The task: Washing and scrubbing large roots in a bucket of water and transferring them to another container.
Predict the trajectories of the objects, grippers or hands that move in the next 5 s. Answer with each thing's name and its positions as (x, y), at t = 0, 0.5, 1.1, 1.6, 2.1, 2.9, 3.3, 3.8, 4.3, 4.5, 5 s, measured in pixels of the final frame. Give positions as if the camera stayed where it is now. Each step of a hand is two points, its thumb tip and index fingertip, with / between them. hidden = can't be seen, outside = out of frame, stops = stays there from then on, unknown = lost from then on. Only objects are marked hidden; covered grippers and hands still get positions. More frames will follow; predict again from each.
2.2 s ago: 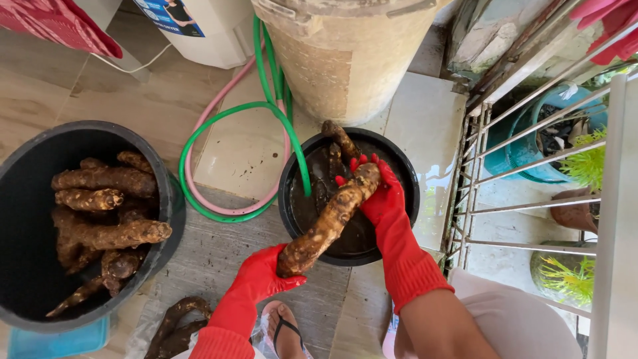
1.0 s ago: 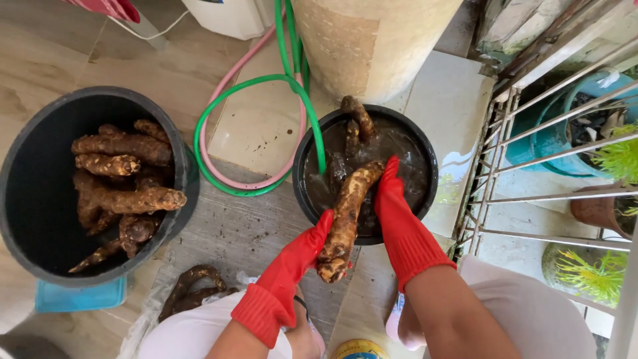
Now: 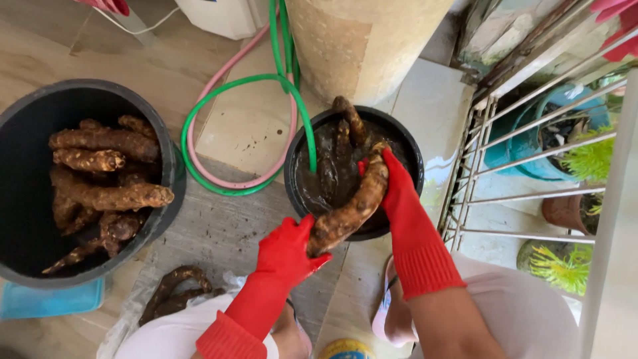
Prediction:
long curved root: (359, 207) (353, 193) (385, 170) (435, 153) (447, 148) (437, 146) (417, 146) (414, 140) (404, 133) (404, 131) (381, 125)
left hand: (331, 256)/(313, 225) (317, 237)/(305, 198) (362, 231)/(353, 180) (393, 185)/(393, 153) (356, 157)/(370, 147) (352, 150)/(358, 148) (327, 146)/(329, 141) (320, 153)/(319, 156) (328, 168)/(332, 153) (343, 187)/(337, 161) (356, 207)/(333, 163)
right hand: (389, 144)/(374, 152) (357, 158)/(358, 165) (391, 122)/(393, 134) (456, 117)/(451, 115) (447, 114)/(471, 115) (475, 100)/(457, 89) (427, 116)/(443, 103) (414, 119)/(437, 84) (422, 105)/(455, 78) (450, 79)/(472, 75) (402, 92)/(432, 70)

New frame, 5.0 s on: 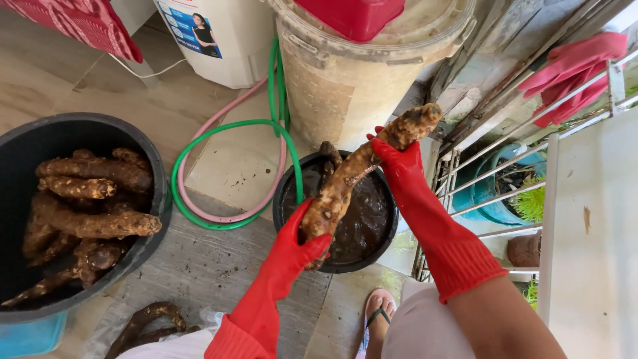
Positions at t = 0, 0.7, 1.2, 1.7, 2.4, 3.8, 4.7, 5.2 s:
long curved root: (355, 167) (339, 162) (302, 217) (319, 207) (202, 184) (69, 251) stops
left hand: (333, 237)/(314, 198) (325, 248)/(296, 201) (276, 272)/(263, 224) (280, 262)/(295, 232) (154, 259)/(135, 224) (245, 94)/(228, 81) outside outside
right hand: (372, 141)/(396, 125) (411, 123)/(401, 125) (367, 193)/(362, 195) (357, 229)/(365, 215) (347, 204)/(350, 195) (388, 129)/(393, 117) outside outside

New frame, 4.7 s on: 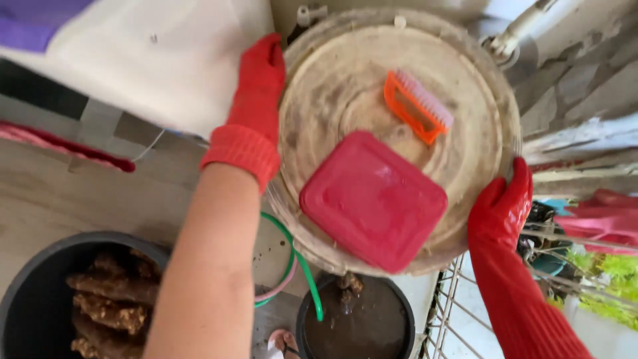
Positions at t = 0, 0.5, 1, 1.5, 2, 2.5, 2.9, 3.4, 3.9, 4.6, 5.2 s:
left hand: (278, 49)/(278, 38) (346, 22)/(346, 9) unknown
right hand: (507, 184)/(525, 161) (508, 212)/(528, 191) (511, 213)/(532, 191) (519, 215)/(547, 207) (391, 321)/(395, 309) (353, 319)/(360, 313) (353, 322)/(364, 313) outside/(354, 345) outside/(338, 348) outside/(336, 355) outside/(355, 338)

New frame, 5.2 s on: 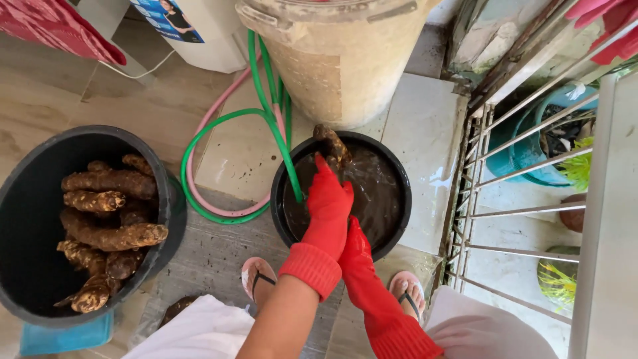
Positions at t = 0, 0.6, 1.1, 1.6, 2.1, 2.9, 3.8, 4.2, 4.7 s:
short tapered dark root: (346, 221) (350, 221) (359, 204) (367, 207) (360, 209) (347, 213) (335, 203) (338, 211) (343, 204)
left hand: (345, 181)/(318, 157) (357, 178)/(334, 166) (382, 192)/(373, 180) (367, 179)/(361, 187) (377, 195)/(367, 173) (375, 182)/(358, 184) (307, 186)/(303, 193) (347, 228)/(335, 215) (343, 231)/(328, 208)
right hand: (336, 235)/(352, 215) (317, 244)/(336, 217) (326, 226)/(342, 214) (339, 220)/(372, 222) (344, 208)/(373, 212) (322, 239)/(352, 211) (368, 199)/(361, 197) (335, 186)/(377, 188) (362, 171)/(362, 174)

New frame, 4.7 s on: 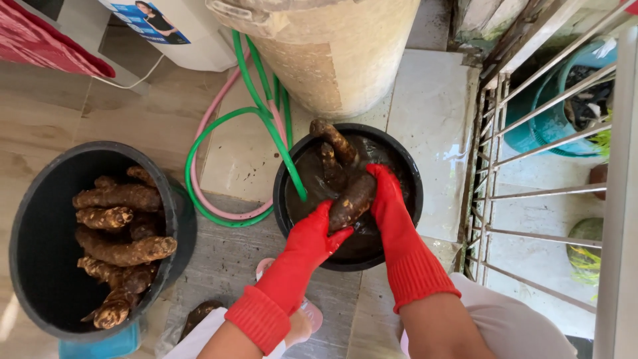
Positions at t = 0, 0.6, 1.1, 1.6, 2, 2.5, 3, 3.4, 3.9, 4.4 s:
short tapered dark root: (350, 203) (348, 198) (350, 206) (354, 202) (352, 202) (354, 208) (346, 203) (351, 202) (355, 201) (347, 187)
left hand: (352, 234)/(334, 209) (355, 217)/(331, 205) (358, 227)/(342, 212) (345, 201)/(349, 227) (364, 219)/(344, 209) (360, 210)/(357, 227) (361, 222)/(342, 217) (361, 221)/(347, 218) (352, 228)/(352, 238) (355, 226)/(338, 209)
right hand: (367, 166)/(367, 168) (355, 164)/(374, 166) (358, 168)/(363, 165) (368, 166)/(370, 174) (373, 172)/(388, 178) (344, 188)/(377, 162) (361, 167)/(373, 168) (338, 181)/(364, 161) (369, 166)/(361, 165) (354, 178)/(379, 183)

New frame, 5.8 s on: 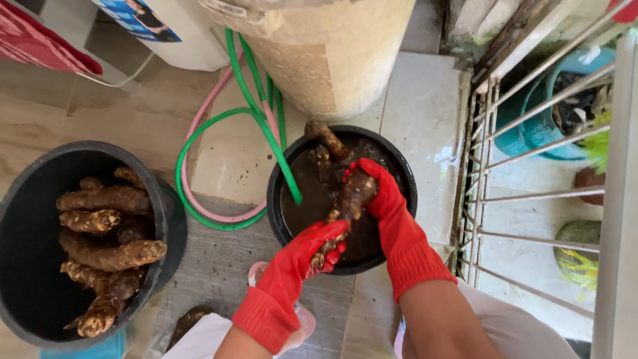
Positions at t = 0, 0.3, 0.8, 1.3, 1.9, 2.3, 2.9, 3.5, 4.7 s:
left hand: (345, 217)/(342, 227) (352, 216)/(346, 223) (345, 230)/(322, 209) (338, 223)/(338, 226) (337, 202)/(331, 210) (328, 222)/(329, 200) (323, 205)/(326, 222) (348, 213)/(335, 224) (332, 205)/(330, 205)
right hand: (358, 161)/(352, 161) (349, 160)/(356, 156) (347, 161)/(355, 157) (364, 164)/(356, 166) (363, 161)/(370, 175) (361, 170)/(376, 176) (351, 153)/(365, 169) (372, 161)/(352, 165) (346, 171)/(370, 160)

